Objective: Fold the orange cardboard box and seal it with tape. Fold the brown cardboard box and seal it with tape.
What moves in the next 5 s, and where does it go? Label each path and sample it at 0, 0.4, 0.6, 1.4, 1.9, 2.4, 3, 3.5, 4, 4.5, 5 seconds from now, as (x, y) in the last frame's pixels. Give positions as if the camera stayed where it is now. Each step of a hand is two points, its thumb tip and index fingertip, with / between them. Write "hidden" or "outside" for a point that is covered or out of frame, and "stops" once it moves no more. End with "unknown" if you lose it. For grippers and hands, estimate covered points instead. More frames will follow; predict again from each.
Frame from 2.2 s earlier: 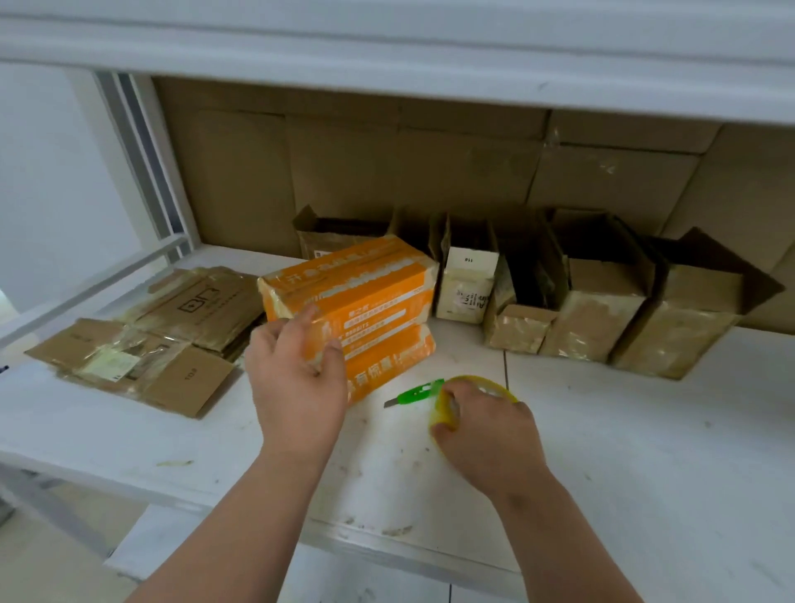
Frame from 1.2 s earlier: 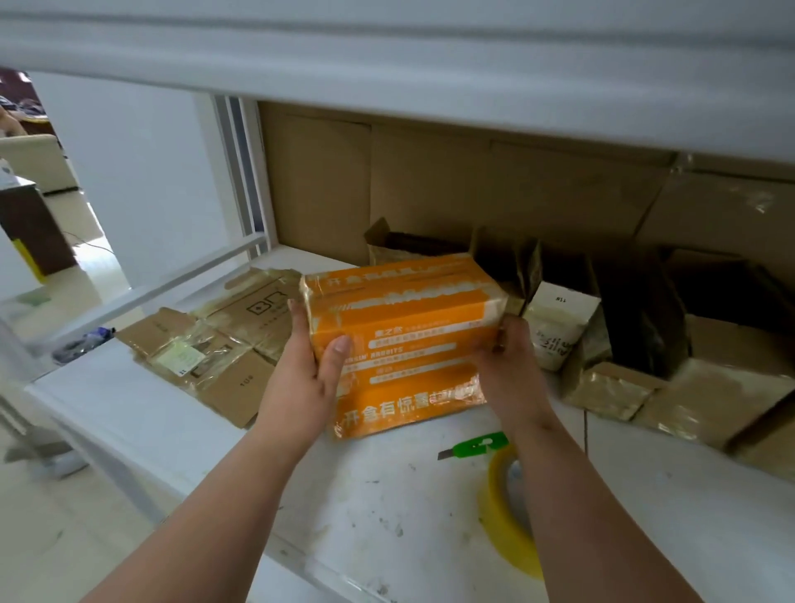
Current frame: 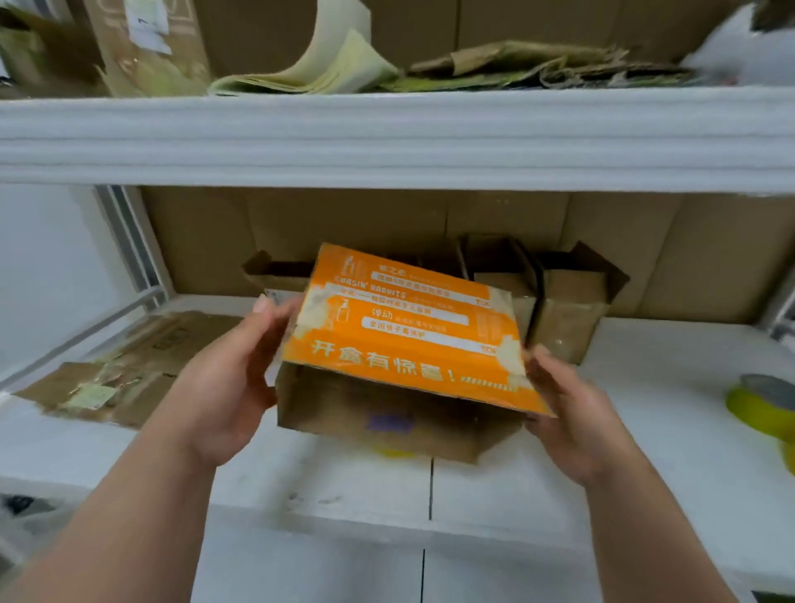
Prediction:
orange cardboard box: (407, 352) (534, 404) (597, 425) (760, 419) (746, 391) (720, 349) (684, 326) (666, 331) (636, 325) (627, 317) (627, 317)
left hand: (272, 307)/(326, 313) (414, 406)/(436, 358) (508, 393)/(511, 348) (712, 381)/(682, 348) (744, 472)/(677, 369) (706, 399)/(672, 345) (690, 372)/(679, 356) (649, 363)/(639, 351) (622, 351)/(616, 332) (625, 365)/(590, 327) (518, 386)/(501, 337)
right hand: (532, 353)/(500, 361) (640, 491)/(617, 452) (714, 505)/(704, 485) outside outside (720, 413)/(763, 366) (704, 377)/(718, 342) (699, 368)/(698, 345) (660, 343)/(662, 338) (649, 365)/(659, 326) (545, 384)/(548, 343)

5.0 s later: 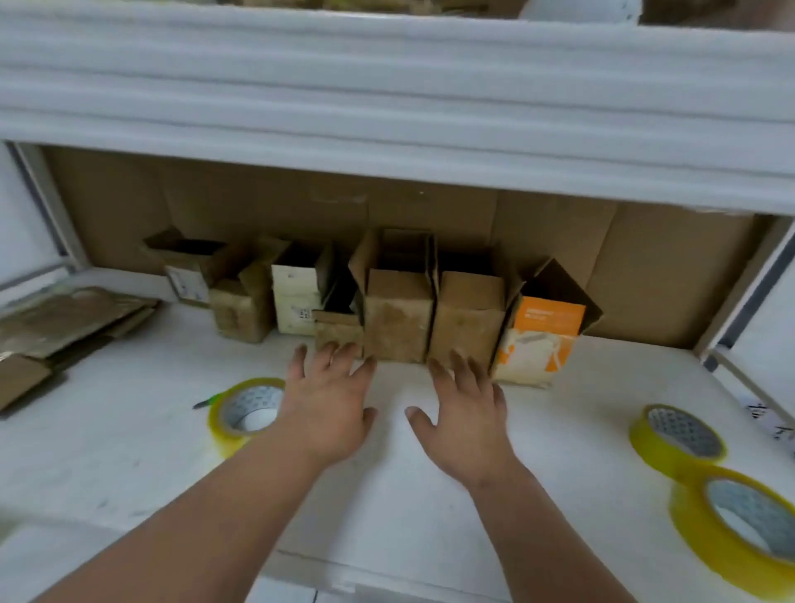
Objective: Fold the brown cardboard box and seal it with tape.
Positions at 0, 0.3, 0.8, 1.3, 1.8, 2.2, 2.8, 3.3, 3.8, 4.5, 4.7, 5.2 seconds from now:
brown cardboard box with label: (62, 329) (62, 329) (62, 329) (58, 345) (83, 288) (109, 328) (157, 359) (149, 371) (152, 378) (163, 382) (155, 391) (169, 387)
left hand: (380, 401)/(375, 344) (130, 425)/(134, 363) outside outside outside outside outside outside outside outside outside (0, 295)/(7, 301)
right hand: (406, 401)/(429, 355) (169, 422)/(195, 365) outside/(14, 366) outside outside (8, 346)/(102, 320) (77, 380)/(84, 319) (90, 383)/(79, 345) (54, 343)/(101, 334) (57, 368)/(134, 299) (85, 370)/(111, 330) (109, 345)/(101, 329)

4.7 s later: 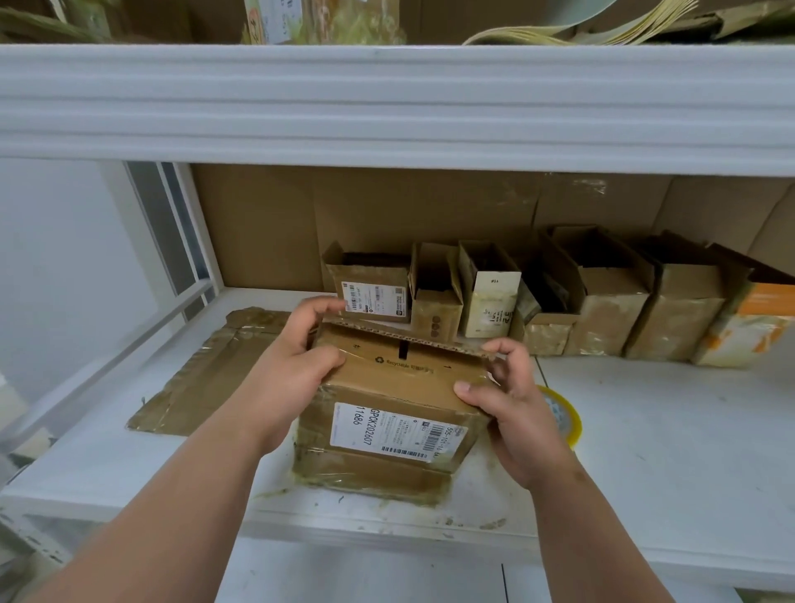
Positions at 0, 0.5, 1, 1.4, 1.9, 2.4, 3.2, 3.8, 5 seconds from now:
brown cardboard box with label: (391, 405) (401, 398) (410, 402) (408, 395) (409, 394) (427, 397) (429, 402) (419, 410) (404, 413)
yellow tape roll: (559, 418) (559, 418) (559, 418) (559, 418) (559, 418) (559, 418) (534, 417) (496, 336) (457, 359)
left hand: (341, 352)/(357, 303) (349, 324)/(362, 329) (359, 334)/(371, 329) (346, 328)/(360, 326) (344, 325)/(354, 313) (356, 323)/(367, 310) (376, 337)/(389, 311) (389, 348)/(405, 311) (309, 334)/(328, 346)
right hand: (450, 390)/(475, 349) (466, 364)/(462, 349) (470, 360)/(473, 369) (470, 364)/(476, 354) (455, 405)/(475, 333) (467, 397)/(490, 328) (528, 442)/(516, 421) (512, 383)/(509, 368) (482, 383)/(508, 369)

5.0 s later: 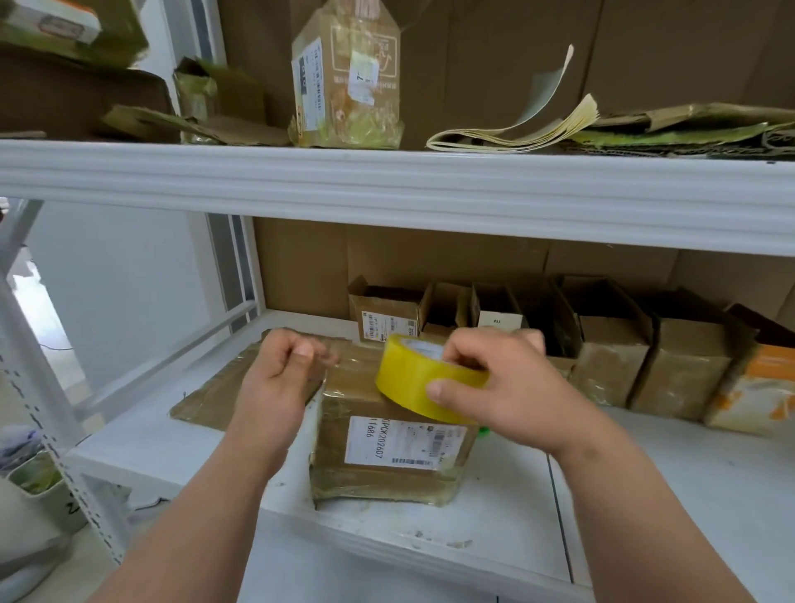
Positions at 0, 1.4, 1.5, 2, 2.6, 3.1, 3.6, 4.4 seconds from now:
brown cardboard box with label: (391, 429) (391, 429) (391, 429) (391, 429) (391, 429) (395, 422) (397, 414) (405, 409)
yellow tape roll: (431, 379) (517, 338) (543, 336) (557, 366) (535, 390) (531, 393) (527, 403) (543, 433)
left hand: (308, 344)/(322, 356) (291, 349)/(310, 353) (288, 353)/(309, 354) (307, 352)/(321, 347) (311, 356)/(317, 352) (326, 382)/(326, 381) (336, 336)/(342, 368) (408, 347)/(352, 359)
right hand: (422, 388)/(453, 384) (534, 318)/(484, 324) (563, 316)/(512, 321) (567, 343)/(529, 353) (510, 360)/(504, 363) (529, 366)/(497, 371) (505, 374)/(505, 370) (537, 409)/(529, 419)

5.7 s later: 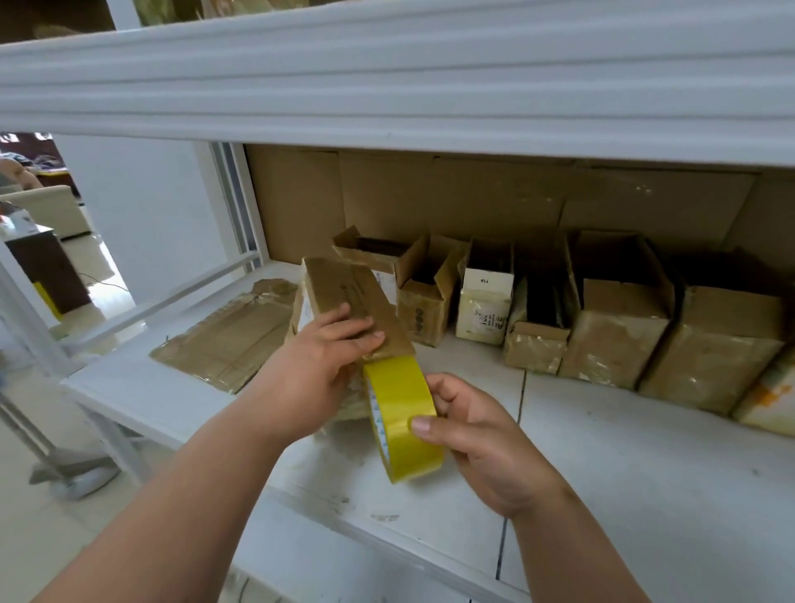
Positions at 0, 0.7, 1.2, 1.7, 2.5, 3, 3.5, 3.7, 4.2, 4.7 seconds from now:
brown cardboard box with label: (354, 329) (323, 334) (326, 327) (325, 325) stops
yellow tape roll: (402, 418) (347, 471) (353, 457) (350, 451) stops
green utility knife: (436, 404) (436, 404) (436, 404) (430, 414) (374, 363) (354, 352) (372, 383) (359, 383) (346, 380) (426, 413)
left hand: (343, 371)/(380, 333) (307, 367)/(335, 332) (319, 360)/(337, 317) (353, 389)/(317, 316) (340, 385)/(309, 314) (334, 392)/(301, 318) stops
right hand: (415, 428)/(400, 390) (351, 456)/(349, 451) (370, 498)/(355, 463) (449, 431)/(425, 380) (367, 371)/(353, 357) (360, 355)/(344, 330) (364, 376)/(351, 360) (352, 375)/(342, 369) (345, 372)/(345, 372) (433, 413)/(425, 406)

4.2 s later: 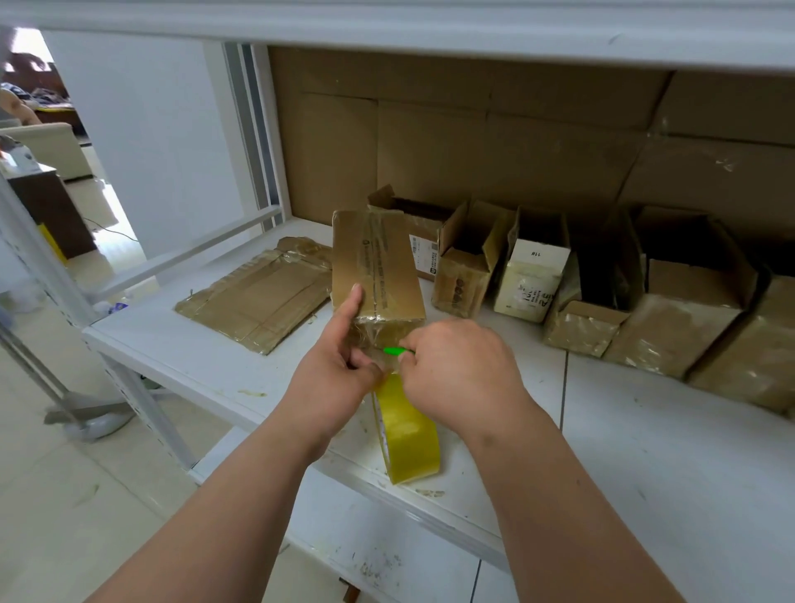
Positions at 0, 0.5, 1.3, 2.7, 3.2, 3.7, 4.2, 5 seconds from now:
brown cardboard box with label: (376, 283) (376, 287) (382, 282) (382, 276) (402, 279) (396, 275) stops
yellow tape roll: (407, 431) (407, 431) (406, 424) (422, 426) (446, 406) (436, 416) (412, 407) (473, 366)
green utility knife: (396, 351) (468, 389) hidden hidden hidden hidden hidden (492, 427)
left hand: (383, 365)/(359, 279) (381, 363)/(358, 279) (366, 308)/(354, 255) (403, 327)/(387, 282) (389, 333)/(401, 262) (431, 353)/(423, 352) (387, 324)/(373, 347) (304, 273)/(301, 294)
right hand: (404, 343)/(398, 342) (482, 390)/(470, 382) (393, 356)/(392, 358) (421, 375)/(419, 375) (438, 357)/(448, 353) (419, 351)/(426, 346) (419, 399)/(430, 317) (517, 357)/(491, 352)

